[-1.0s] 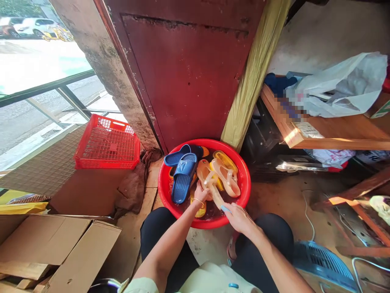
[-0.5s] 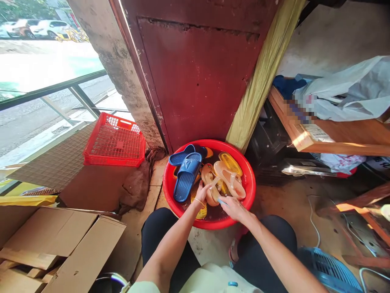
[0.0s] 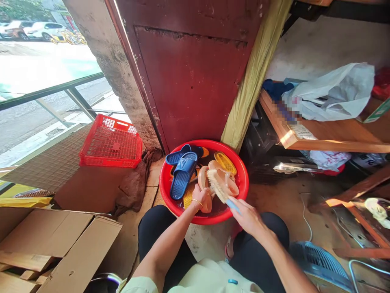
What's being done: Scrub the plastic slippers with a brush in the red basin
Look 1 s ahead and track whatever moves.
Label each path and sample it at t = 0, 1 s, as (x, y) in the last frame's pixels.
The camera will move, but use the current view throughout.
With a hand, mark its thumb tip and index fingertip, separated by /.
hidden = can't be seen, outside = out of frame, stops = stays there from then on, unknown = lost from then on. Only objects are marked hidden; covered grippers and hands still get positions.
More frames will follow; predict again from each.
scrub brush with blue handle: (221, 190) (216, 198)
peach plastic slipper: (205, 189) (200, 175)
left hand: (207, 189)/(203, 187) (197, 173)/(198, 173)
right hand: (232, 210)/(226, 199) (224, 224)/(218, 211)

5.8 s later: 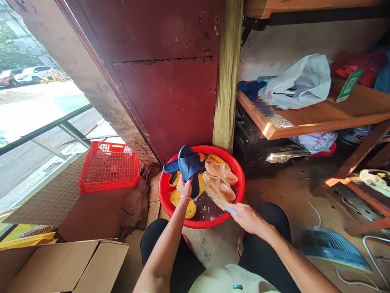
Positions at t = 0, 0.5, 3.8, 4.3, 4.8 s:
scrub brush with blue handle: (219, 199) (232, 181) (204, 201) (206, 206) (196, 179)
left hand: (191, 177)/(189, 173) (204, 185)/(200, 178) unknown
right hand: (232, 214)/(225, 209) (239, 198)/(234, 190) (210, 206)/(208, 209) (222, 219)/(214, 215) (204, 192)/(200, 187)

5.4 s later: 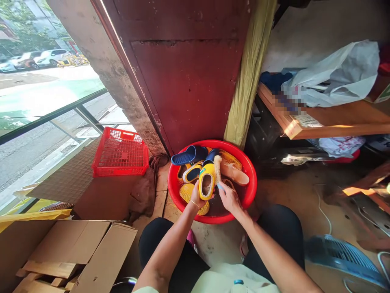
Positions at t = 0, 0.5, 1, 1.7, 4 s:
scrub brush with blue handle: (219, 173) (211, 180) (211, 189) (239, 177) (205, 196)
peach plastic slipper: (235, 173) (235, 173) (235, 173) (226, 167) (223, 183)
small yellow clog: (207, 181) (199, 177) (198, 175) (239, 180) (239, 180)
left hand: (199, 180)/(208, 182) (193, 177)/(201, 176) (190, 175)/(200, 174) (229, 171)/(225, 165) (195, 179)/(195, 176)
right hand: (222, 191)/(217, 183) (221, 199)/(216, 191) (233, 203)/(223, 196) (245, 196)/(243, 187) (210, 206)/(207, 202)

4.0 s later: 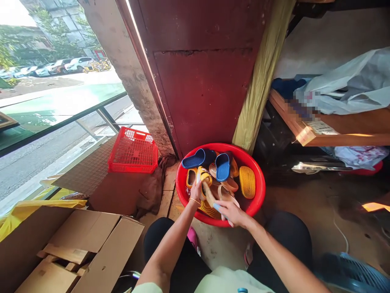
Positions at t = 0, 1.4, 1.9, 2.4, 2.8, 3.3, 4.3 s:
scrub brush with blue handle: (210, 198) hidden (216, 192) (217, 176) (221, 177) (233, 174) (218, 202)
yellow clog with white strap: (204, 177) (201, 186) (206, 189) (205, 181) (208, 170) (219, 167) (237, 182)
left hand: (201, 181)/(201, 177) (206, 198)/(195, 179) (209, 199)/(202, 182) (201, 188)/(202, 183) (203, 182)/(202, 174) (213, 171)/(217, 171) (202, 191)/(200, 188)

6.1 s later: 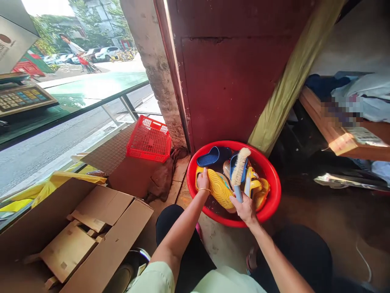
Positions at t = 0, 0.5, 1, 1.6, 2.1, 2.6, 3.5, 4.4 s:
scrub brush with blue handle: (239, 171) (223, 171) (224, 198) (227, 200) (241, 184) (264, 171) (239, 179) (233, 176)
blue plastic slipper: (213, 157) (213, 157) (213, 157) (213, 157) (213, 157) (213, 157) (216, 156) (215, 177)
yellow slipper with teal insole: (220, 190) (217, 184) (211, 170) (214, 175) (216, 176) (246, 180) (241, 192) (241, 192)
left hand: (204, 169)/(205, 172) (219, 172)/(216, 169) (204, 163)/(211, 162) (206, 166)/(213, 167) (209, 166)/(217, 168) (240, 175)/(237, 168) (211, 166)/(202, 158) (209, 184)/(207, 177)
right hand: (231, 196)/(231, 190) (222, 196)/(223, 192) (236, 217)/(231, 208) (237, 220)/(230, 210) (251, 200)/(245, 191) (256, 193)/(258, 189) (243, 201)/(245, 190) (241, 202)/(238, 188)

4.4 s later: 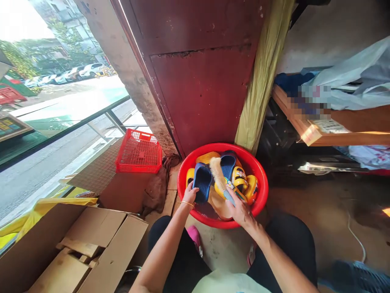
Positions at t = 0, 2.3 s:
scrub brush with blue handle: (220, 179) (209, 199)
right hand: (229, 203)/(226, 190) (217, 212)/(211, 206)

